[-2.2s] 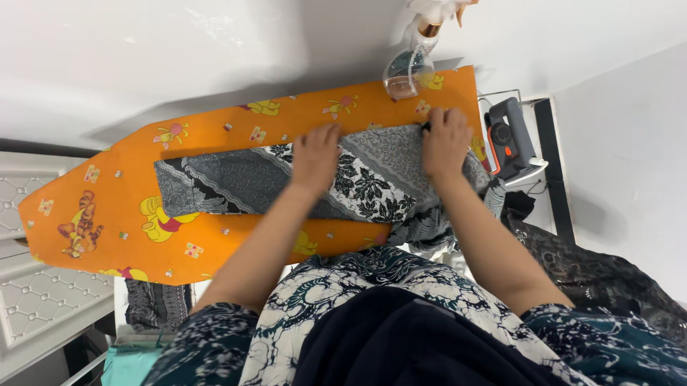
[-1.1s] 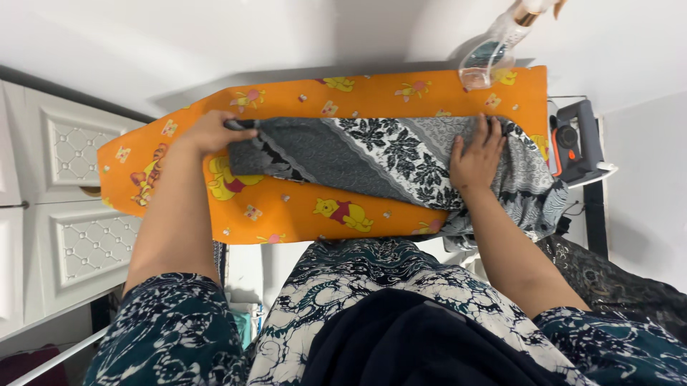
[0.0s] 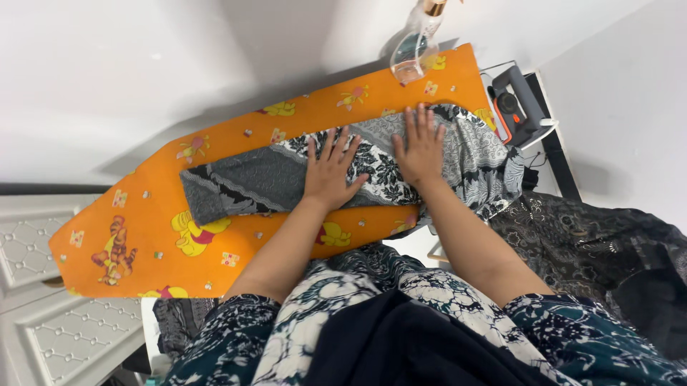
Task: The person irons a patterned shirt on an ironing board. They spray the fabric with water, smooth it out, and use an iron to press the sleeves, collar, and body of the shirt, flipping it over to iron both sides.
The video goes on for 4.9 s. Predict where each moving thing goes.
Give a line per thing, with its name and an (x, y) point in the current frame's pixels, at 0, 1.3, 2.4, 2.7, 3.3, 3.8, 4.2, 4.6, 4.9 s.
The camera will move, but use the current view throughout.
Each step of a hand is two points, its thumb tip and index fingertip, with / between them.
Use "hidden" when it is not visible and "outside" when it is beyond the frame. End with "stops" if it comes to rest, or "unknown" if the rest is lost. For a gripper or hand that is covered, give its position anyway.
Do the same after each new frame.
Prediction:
gray patterned shirt: (376, 164) (376, 154) (371, 157) (367, 169) (353, 177) (357, 142) (349, 148) (346, 153) (346, 153)
clear spray bottle: (418, 43) (418, 43) (354, 204) (447, 210) (468, 175) (461, 87) (458, 116) (432, 38) (408, 36)
left hand: (366, 176)/(357, 137) (387, 183)/(377, 145) (213, 189)/(209, 179) (230, 178)/(211, 174) (279, 188)/(211, 175) (260, 171)/(200, 174) (377, 205)/(369, 171) (394, 206)/(396, 171) (400, 203)/(398, 168)
right hand: (396, 136)/(410, 109) (402, 59)/(455, 27) (312, 180)/(310, 180) (425, 169)/(419, 163) (452, 147)/(467, 146) (446, 64)/(453, 60) (437, 87)/(443, 74) (431, 27)/outside (392, 25)/outside

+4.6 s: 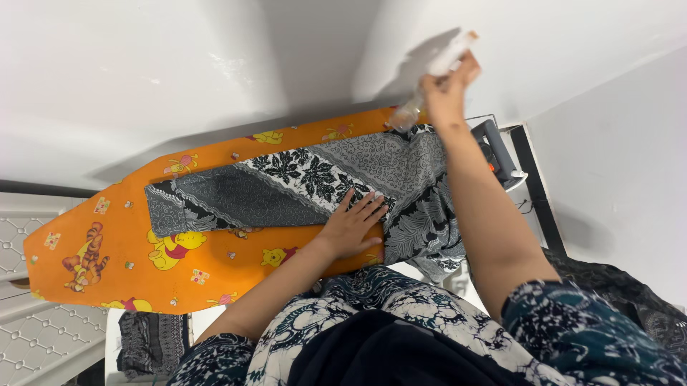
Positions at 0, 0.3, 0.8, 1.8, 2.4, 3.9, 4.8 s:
gray patterned shirt: (341, 180) (341, 180) (341, 180) (341, 180) (341, 180) (350, 179) (357, 180)
clear spray bottle: (427, 88) (406, 85) (421, 90) stops
gray and orange iron: (494, 152) (494, 152) (496, 154) (561, 240) (571, 333) (581, 271) (589, 284)
left hand: (380, 241)/(385, 207) (386, 238)/(387, 204) (427, 220)/(432, 182) (458, 207)/(458, 165) (470, 199)/(465, 159) (455, 203)/(465, 198) (440, 276)/(484, 265)
right hand: (427, 78)/(461, 49) (392, 73)/(441, 43) (481, 136)/(504, 118) (559, 242)/(572, 223) (585, 342)/(596, 320) (584, 276)/(598, 258) (595, 291)/(614, 280)

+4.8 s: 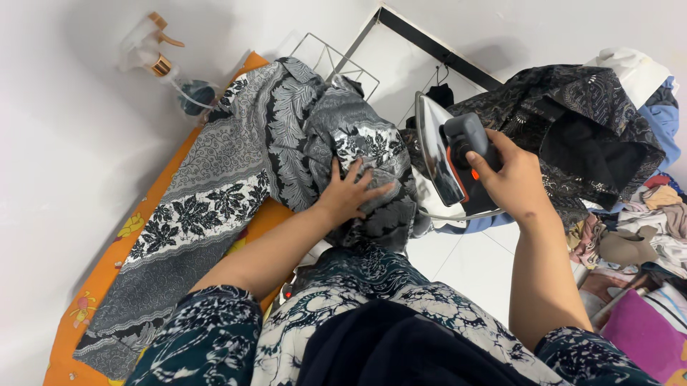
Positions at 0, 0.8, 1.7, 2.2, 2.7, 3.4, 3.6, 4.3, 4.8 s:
gray patterned shirt: (255, 177) (287, 149) (275, 151) (269, 163) (271, 166) (279, 168) (259, 186) (298, 164) (293, 152)
gray and orange iron: (458, 152) (458, 168) (362, 171) (292, 182) (292, 161) (266, 169) (240, 205) (185, 323) (163, 327)
left hand: (362, 218)/(392, 183) (264, 53)/(260, 42) (175, 254)/(131, 255) (133, 309)/(140, 318) (131, 327)/(135, 332) (170, 339)/(167, 334) (173, 336)/(173, 330) (156, 333)/(152, 333) (169, 340)/(142, 334)
right hand: (469, 154)/(483, 131) (472, 170)/(483, 146) (377, 168)/(382, 144) (288, 175)/(293, 160) (280, 147)/(289, 134) (250, 155)/(260, 152) (225, 196)/(233, 190) (170, 331)/(170, 320) (145, 335)/(151, 324)

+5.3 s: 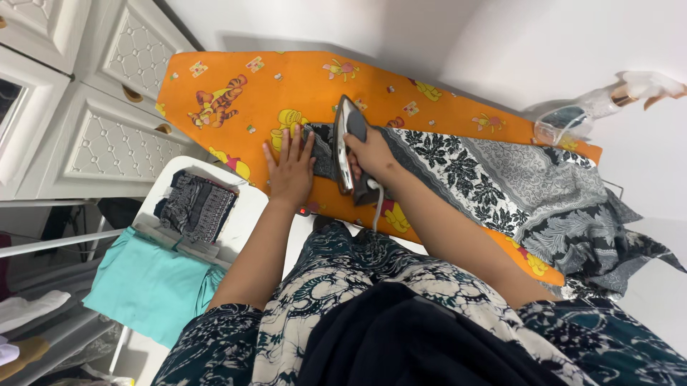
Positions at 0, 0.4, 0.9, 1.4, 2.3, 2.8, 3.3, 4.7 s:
gray and orange iron: (353, 150) (382, 187) (366, 152) (413, 159) (545, 194) (544, 208) (557, 196) (362, 151)
left hand: (313, 159)/(311, 134) (322, 160)/(315, 134) (336, 155)/(332, 128) (349, 159)/(332, 126) (443, 175)/(440, 135) (443, 176)/(438, 135) (442, 175)/(436, 133) (328, 152)/(314, 125)
right hand: (345, 140)/(345, 140) (374, 178)/(378, 183) (361, 142)/(363, 147) (410, 148)/(413, 159) (558, 182)/(553, 192) (557, 196)/(551, 206) (565, 184)/(564, 193) (353, 144)/(358, 155)

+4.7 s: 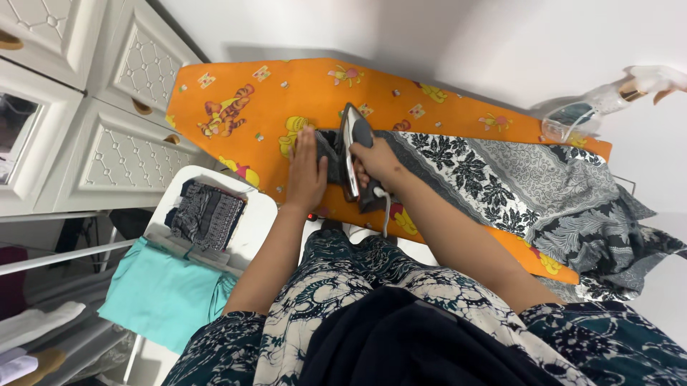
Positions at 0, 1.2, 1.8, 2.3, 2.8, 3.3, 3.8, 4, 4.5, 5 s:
gray and orange iron: (359, 155) (397, 187) (467, 179) (538, 196) (546, 210) (533, 187) (426, 180) (382, 178) (355, 156) (372, 171)
left hand: (324, 157)/(310, 129) (323, 160)/(316, 133) (324, 161)/(313, 132) (451, 179)/(451, 144) (452, 176)/(446, 143) (456, 173)/(448, 140) (343, 154)/(328, 127) (326, 158)/(317, 135) (318, 152)/(316, 134) (338, 157)/(320, 136)
right hand: (350, 148)/(355, 160) (393, 182)/(398, 195) (468, 169)/(469, 180) (548, 184)/(545, 196) (553, 199)/(550, 209) (537, 180)/(545, 194) (419, 174)/(426, 186) (372, 173)/(382, 188) (348, 152)/(353, 163) (366, 165)/(371, 177)

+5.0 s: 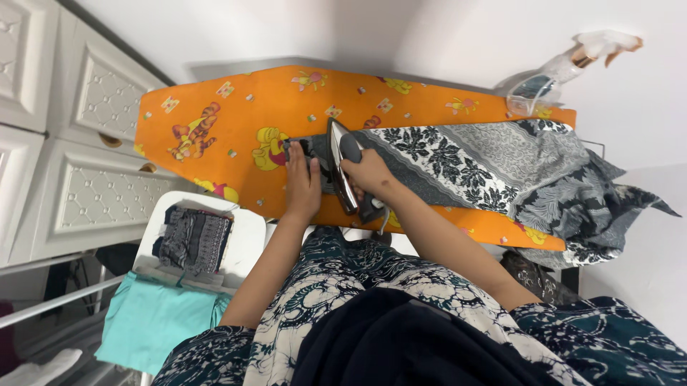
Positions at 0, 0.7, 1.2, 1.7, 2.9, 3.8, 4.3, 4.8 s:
gray patterned shirt: (481, 172) (481, 172) (481, 172) (489, 163) (462, 143) (470, 146) (449, 143) (457, 134)
gray and orange iron: (350, 169) (478, 168) (522, 168) (507, 217) (598, 255) (596, 225) (575, 181) (570, 184)
left hand: (315, 160)/(296, 142) (426, 173)/(413, 132) (453, 175)/(449, 138) (470, 133)/(465, 121) (477, 208)/(526, 178) (413, 108)/(432, 94) (517, 211)/(549, 184) (478, 185)/(492, 158)
right hand: (343, 164)/(350, 176) (481, 159)/(483, 171) (528, 156)/(525, 169) (510, 210)/(510, 217) (603, 254)/(596, 263) (600, 219)/(600, 227) (579, 173)/(583, 177) (571, 167)/(589, 167)

